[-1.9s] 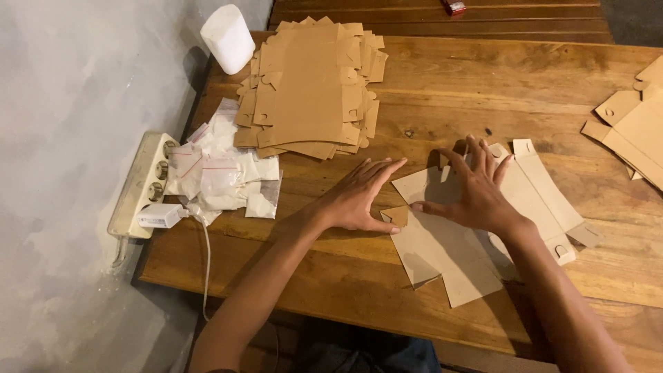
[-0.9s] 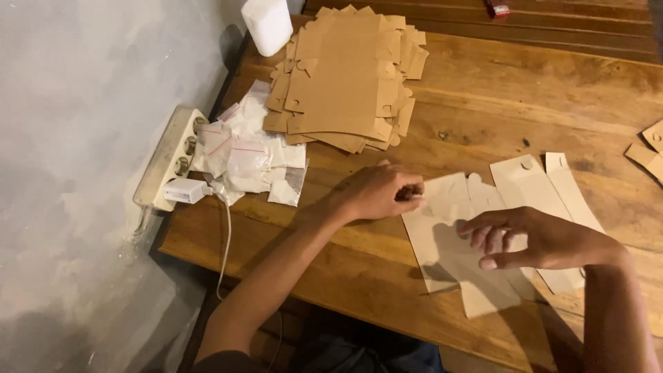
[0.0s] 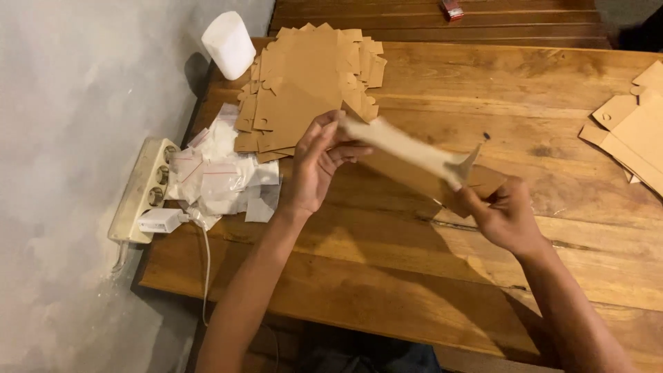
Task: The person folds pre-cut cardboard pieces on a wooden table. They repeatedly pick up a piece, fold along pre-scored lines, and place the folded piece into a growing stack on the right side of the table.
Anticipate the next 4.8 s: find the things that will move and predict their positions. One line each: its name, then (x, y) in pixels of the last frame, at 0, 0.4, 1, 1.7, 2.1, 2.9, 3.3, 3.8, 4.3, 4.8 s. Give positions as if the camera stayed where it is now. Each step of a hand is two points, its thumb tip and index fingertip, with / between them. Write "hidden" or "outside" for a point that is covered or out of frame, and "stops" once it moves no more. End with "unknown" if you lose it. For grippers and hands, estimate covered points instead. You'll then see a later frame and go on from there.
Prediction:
pre-cut brown cardboard box blank: (416, 166) (444, 125) (386, 199) (379, 165) (380, 180) (442, 160) (425, 163) (441, 170) (445, 188) (423, 162)
left hand: (332, 128)/(342, 113) (360, 180)/(358, 128) (330, 193)/(337, 162) (323, 128)/(304, 110) (327, 139)/(326, 122) (426, 244)/(436, 196) (408, 208)/(401, 188) (417, 229)/(421, 194) (397, 221)/(398, 192) (358, 215)/(382, 189)
right hand: (458, 190)/(455, 203) (510, 153)/(493, 146) (490, 157)/(478, 163) (467, 195)/(467, 205) (464, 180)/(467, 208) (539, 152)/(545, 149) (496, 217)/(495, 213) (522, 222)/(509, 218) (429, 262)/(442, 255) (455, 211)/(464, 209)

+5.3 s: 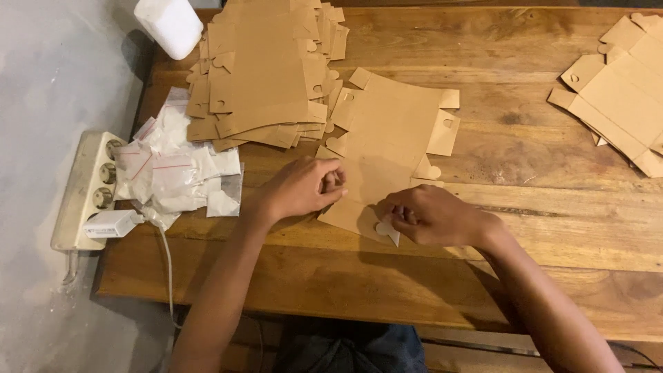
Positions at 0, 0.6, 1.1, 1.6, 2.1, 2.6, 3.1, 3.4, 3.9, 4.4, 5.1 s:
pre-cut brown cardboard box blank: (387, 153) (409, 162) (410, 134) (445, 152) (452, 168) (446, 167) (445, 168) (448, 170) (447, 170) (448, 169) (449, 175)
left hand: (343, 193)/(341, 188) (377, 230)/(365, 183) (406, 234)/(407, 193) (392, 210)/(393, 189) (386, 206)/(374, 142) (371, 191)/(354, 129) (372, 190)/(357, 132) (371, 192)/(358, 133) (372, 193)/(357, 133) (372, 194)/(357, 133) (369, 195)/(367, 130)
right hand: (388, 226)/(387, 229) (391, 220)/(384, 223) (417, 156)/(410, 155) (426, 194)/(418, 203) (404, 199)/(402, 155) (379, 199)/(393, 133) (360, 208)/(387, 122) (348, 209)/(374, 126) (379, 205)/(399, 130) (375, 205)/(401, 120) (358, 214)/(381, 136)

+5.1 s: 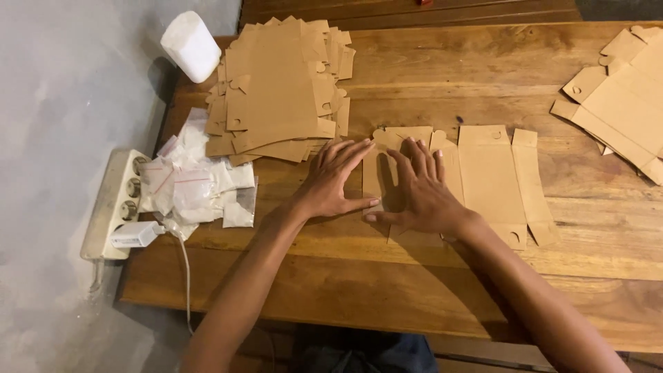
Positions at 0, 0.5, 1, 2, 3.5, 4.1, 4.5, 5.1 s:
pre-cut brown cardboard box blank: (454, 185) (456, 185) (453, 187) (462, 170) (482, 223) (482, 224) (482, 224) (477, 217)
left hand: (376, 206)/(373, 144) (377, 206)/(376, 147) (372, 205)/(373, 162) (383, 202)/(380, 171) (394, 230)/(395, 203) (393, 230)/(394, 200) (395, 231)/(395, 201) (392, 230)/(391, 193)
right hand: (366, 225)/(387, 150) (383, 214)/(408, 138) (360, 218)/(387, 144) (396, 218)/(407, 144) (389, 176)/(426, 124) (412, 181)/(449, 121) (402, 177)/(434, 126) (411, 192)/(431, 136)

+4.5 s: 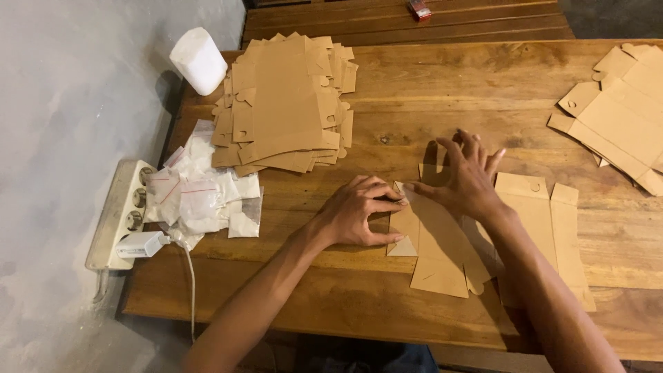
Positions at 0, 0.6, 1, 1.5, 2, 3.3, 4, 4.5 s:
pre-cut brown cardboard box blank: (485, 234) (480, 227) (459, 196) (461, 197) (460, 198) (460, 144) (381, 179) (401, 185)
left hand: (400, 241)/(399, 211) (397, 240)/(395, 204) (384, 221)/(375, 186) (385, 215)/(380, 185) (376, 196)/(377, 174) (369, 210)/(377, 189) (296, 135)/(284, 120) (383, 211)/(383, 172)
right hand: (406, 187)/(436, 138) (414, 202)/(433, 148) (385, 231)/(399, 161) (387, 231)/(392, 176) (415, 225)/(403, 198) (534, 137)/(531, 146) (460, 175)/(455, 167) (473, 171)/(478, 156)

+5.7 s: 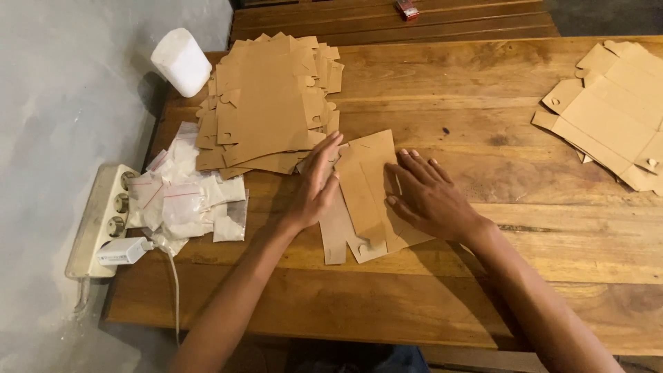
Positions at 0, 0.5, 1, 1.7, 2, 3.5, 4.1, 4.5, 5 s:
left hand: (336, 174)/(343, 137) (377, 231)/(378, 185) (374, 238)/(382, 192) (368, 211)/(378, 193) (369, 212)/(379, 192) (371, 210)/(376, 187) (372, 211)/(378, 190) (372, 212)/(369, 192) (372, 212)/(378, 189)
right hand: (386, 204)/(386, 168) (397, 207)/(395, 186) (399, 231)/(412, 230) (413, 242)/(430, 145) (400, 247)/(421, 144) (420, 230)/(434, 144) (382, 243)/(409, 142) (348, 250)/(375, 161) (384, 244)/(406, 151)

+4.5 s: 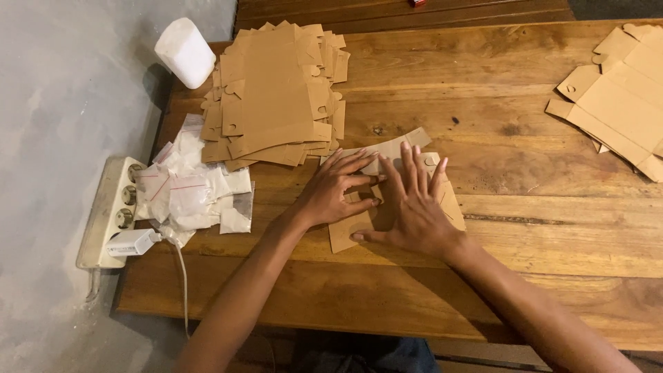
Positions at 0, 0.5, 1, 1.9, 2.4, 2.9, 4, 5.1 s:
left hand: (378, 204)/(375, 184) (378, 204)/(384, 181) (377, 205)/(380, 170) (373, 204)/(372, 177) (378, 203)/(381, 172) stops
right hand: (354, 242)/(381, 152) (390, 237)/(414, 142) (424, 229)/(447, 136) (348, 249)/(371, 160) (384, 242)/(406, 150) (428, 231)/(447, 136) (370, 246)/(395, 151) (425, 233)/(446, 141)

